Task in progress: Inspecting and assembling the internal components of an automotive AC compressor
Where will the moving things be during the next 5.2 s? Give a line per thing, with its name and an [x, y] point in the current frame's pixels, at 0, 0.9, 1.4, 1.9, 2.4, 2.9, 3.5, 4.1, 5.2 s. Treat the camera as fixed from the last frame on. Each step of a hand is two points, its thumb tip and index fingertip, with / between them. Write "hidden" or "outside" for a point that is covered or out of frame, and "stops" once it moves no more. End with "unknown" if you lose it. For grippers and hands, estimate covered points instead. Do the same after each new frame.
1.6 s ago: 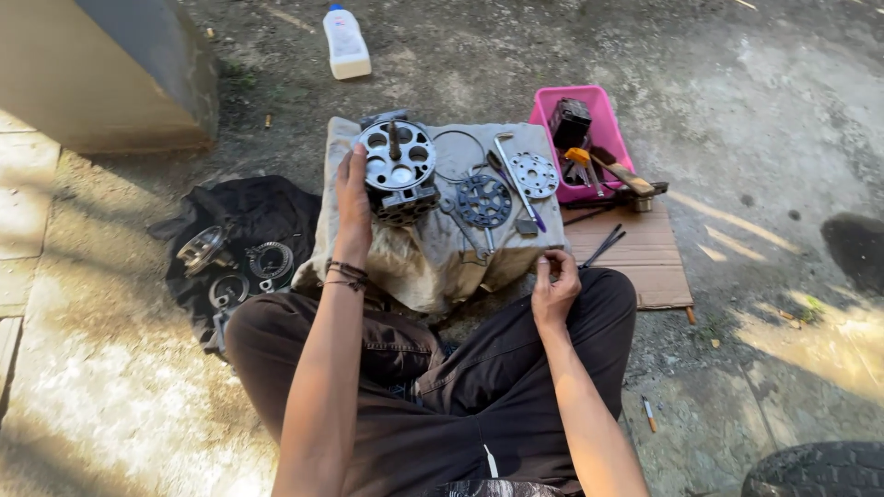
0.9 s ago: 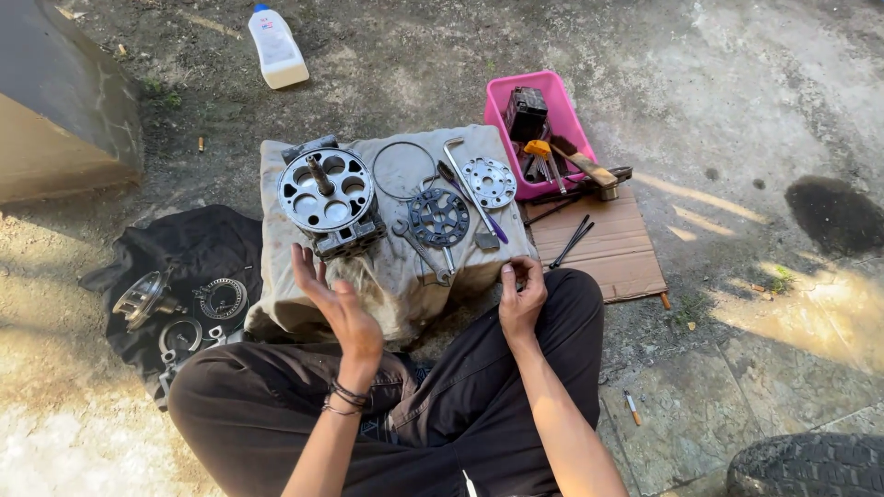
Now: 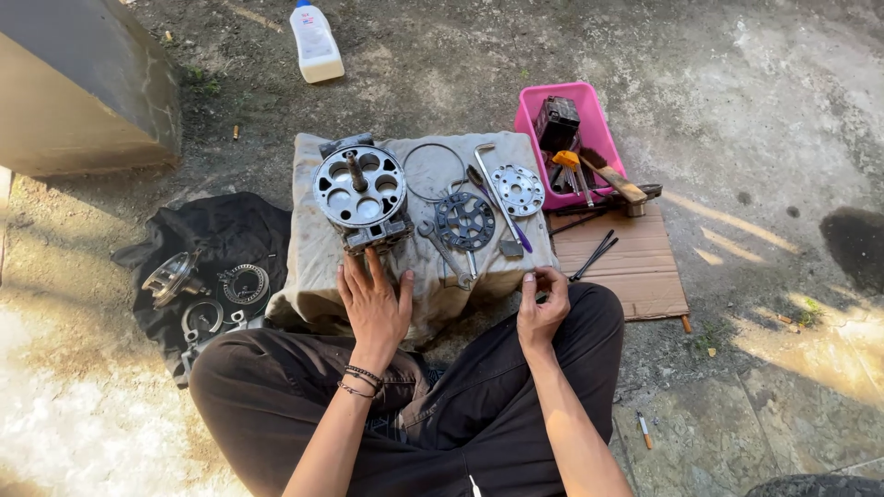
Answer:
silver perforated valve plate: [517, 191] [517, 191] [517, 191] [517, 191] [517, 191] [536, 185] [535, 220] [497, 267] [482, 228]
left hand: [412, 272]/[367, 242] [418, 272]/[368, 239] [416, 275]/[368, 241] [422, 278]/[371, 245] [420, 276]/[371, 244] [416, 283]/[368, 245] [451, 313]/[410, 268] [477, 279]/[473, 283] [460, 213]/[464, 226]
right hand: [533, 272]/[538, 268] [529, 270]/[533, 263] [528, 268]/[532, 264] [533, 267]/[538, 262] [559, 210]/[566, 204] [554, 200]/[561, 195] [553, 242]/[551, 239] [523, 294]/[519, 294] [662, 203]/[655, 208]

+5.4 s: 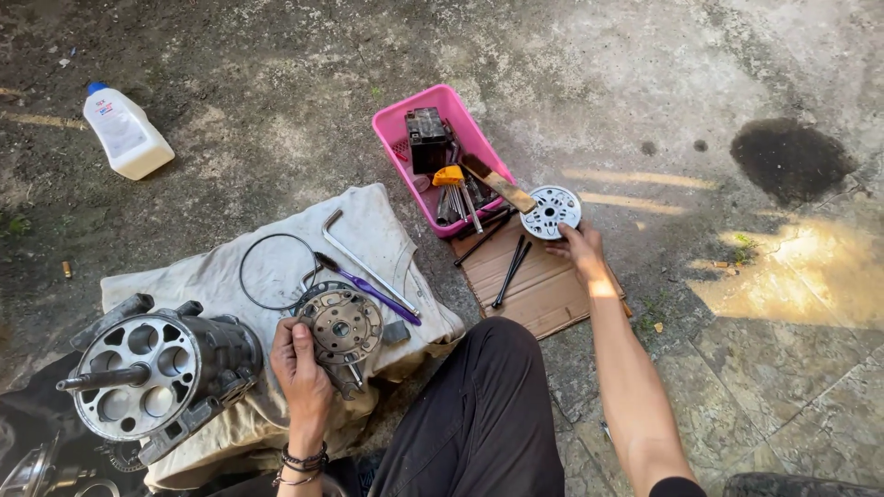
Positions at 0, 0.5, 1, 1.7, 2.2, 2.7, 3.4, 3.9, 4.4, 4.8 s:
silver perforated valve plate: [340, 326] [348, 308] [348, 307] [328, 354] stops
round compressor end cover: [551, 213] [568, 247] [483, 324] [360, 435] [354, 462] [354, 475] [360, 475] [364, 479] [375, 469] [374, 472]
thin reed valve plate: [551, 211] [568, 246] [480, 327] [351, 449] [345, 478] [346, 491] [352, 488] [356, 492] [368, 481] [368, 484]
left hand: [301, 325]/[315, 331] [316, 313]/[328, 314] [341, 327]/[312, 294] outside/[292, 468] outside outside outside outside outside/[316, 495] outside/[322, 495]
right hand: [562, 226]/[561, 219] [575, 274]/[579, 265] [500, 361]/[504, 335] [394, 468]/[389, 419] [390, 492]/[382, 440] outside/[382, 453] outside/[388, 453] outside/[395, 451] [412, 494]/[406, 445] outside/[403, 446]

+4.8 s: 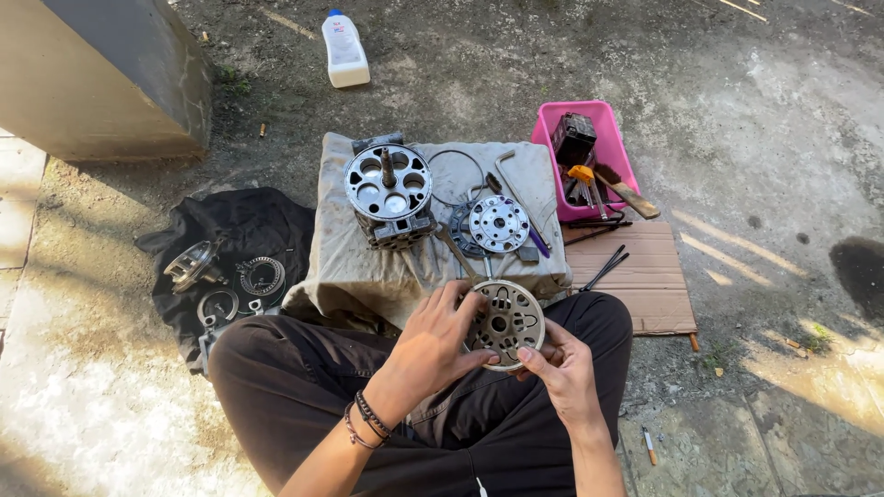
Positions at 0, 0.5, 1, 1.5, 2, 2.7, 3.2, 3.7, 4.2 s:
round compressor end cover: [499, 324] [501, 320] [503, 319] [509, 317] [507, 322] [505, 329] [500, 328] [523, 315] [579, 233]
thin reed valve plate: [499, 324] [502, 320] [505, 319] [510, 316] [507, 321] [510, 328] [505, 322] [486, 282] [451, 287]
left hand: [492, 356]/[480, 304] [489, 351]/[503, 293] [499, 348]/[496, 319] [500, 350]/[501, 318] [501, 349]/[502, 323] [490, 345]/[477, 340] [488, 353]/[476, 336] [486, 312]/[469, 284] [405, 270]/[456, 271]
right hand: [521, 354]/[520, 321] [521, 350]/[520, 316] [527, 347]/[525, 314] [534, 344]/[532, 313] [528, 349]/[527, 316] [524, 355]/[525, 321] [523, 345]/[520, 319] [546, 335]/[540, 320] [597, 250]/[602, 246]

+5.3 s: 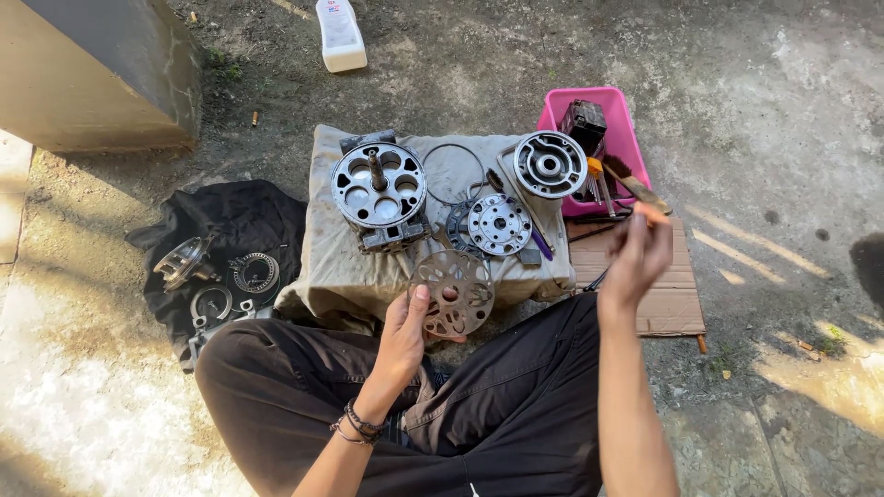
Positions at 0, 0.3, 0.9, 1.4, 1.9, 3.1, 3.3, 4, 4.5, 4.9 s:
thin reed valve plate: [450, 293] [423, 294] [418, 297] [470, 310] hidden [471, 304] [473, 302] [481, 300] [474, 288] [484, 304]
stained beige cloth: [432, 237] [432, 237] [432, 271] [431, 276] [430, 280] [431, 270] [433, 274] [431, 280] [418, 276] [423, 276]
left hand: [415, 292]/[440, 310] [399, 294]/[432, 296] [413, 317]/[426, 295] [486, 347]/[450, 291] [471, 330]/[444, 275] [492, 324]/[465, 267] [491, 318]/[465, 264] [494, 324]/[476, 266] [489, 304]/[466, 249] [498, 330]/[472, 268]
right hand: [641, 210]/[635, 211] [482, 321]/[504, 305] [478, 326]/[478, 313] [487, 341]/[464, 320] [516, 351]/[454, 316] [523, 345]/[447, 317] [550, 354]/[468, 320] [564, 355]/[476, 323] [558, 349]/[473, 310] [533, 336]/[464, 305]

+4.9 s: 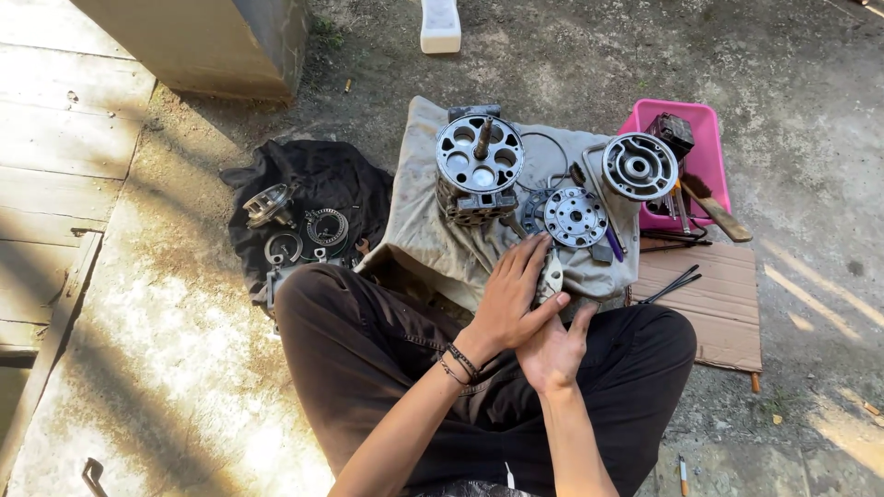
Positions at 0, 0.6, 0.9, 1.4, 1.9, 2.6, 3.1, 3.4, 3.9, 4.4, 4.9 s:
thin reed valve plate: [550, 277] [547, 264] [554, 274] [537, 269] [540, 250] [536, 249] [513, 229] stops
left hand: [568, 297]/[551, 237] [561, 275]/[544, 224] [572, 290]/[560, 236] [557, 294]/[548, 237] [565, 295]/[554, 224] [566, 272]/[552, 215] [395, 278]/[387, 276] [237, 232]/[239, 230] [283, 225]/[286, 222] [275, 243]/[283, 237] [275, 238]/[287, 235]
right hand: [597, 312]/[532, 274] [590, 305]/[536, 262] [583, 300]/[549, 268] [592, 292]/[546, 257] [554, 317]/[547, 306] [555, 325]/[569, 304] [426, 303]/[424, 295] [330, 218]/[327, 206] [345, 202]/[348, 184] [356, 194]/[355, 193] [361, 202]/[364, 200]

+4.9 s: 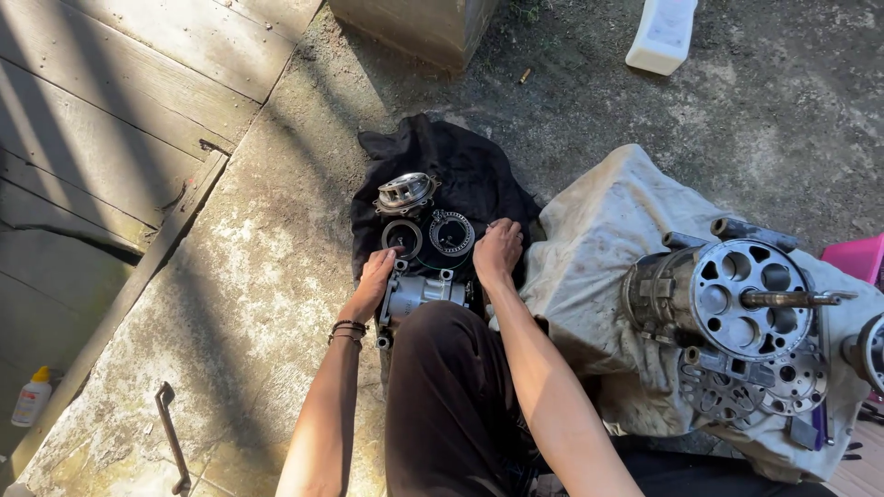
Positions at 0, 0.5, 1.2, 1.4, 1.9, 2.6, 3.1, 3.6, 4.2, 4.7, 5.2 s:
silver compressor with green cap: [421, 295] [421, 295] [432, 308] [426, 316] [430, 309] [428, 304] [405, 297] [367, 299] [427, 317] [426, 316] [421, 310]
left hand: [394, 251]/[405, 248] [432, 266]/[421, 236] [421, 273]/[418, 258] [415, 304]/[416, 262] [424, 303]/[422, 276] [414, 285]/[408, 255] [375, 272]/[381, 245] [338, 271]/[344, 251] [406, 281]/[402, 255] [404, 289]/[404, 288] [388, 285]/[399, 295]
right hand: [490, 228]/[494, 228] [485, 247]/[474, 232] [495, 273]/[489, 264] [483, 282]/[476, 274] [493, 284]/[487, 288] [471, 284]/[484, 294] [476, 283]/[483, 293] [475, 285]/[482, 295] [481, 272]/[469, 306] [437, 298]/[463, 336] [420, 312]/[460, 331]

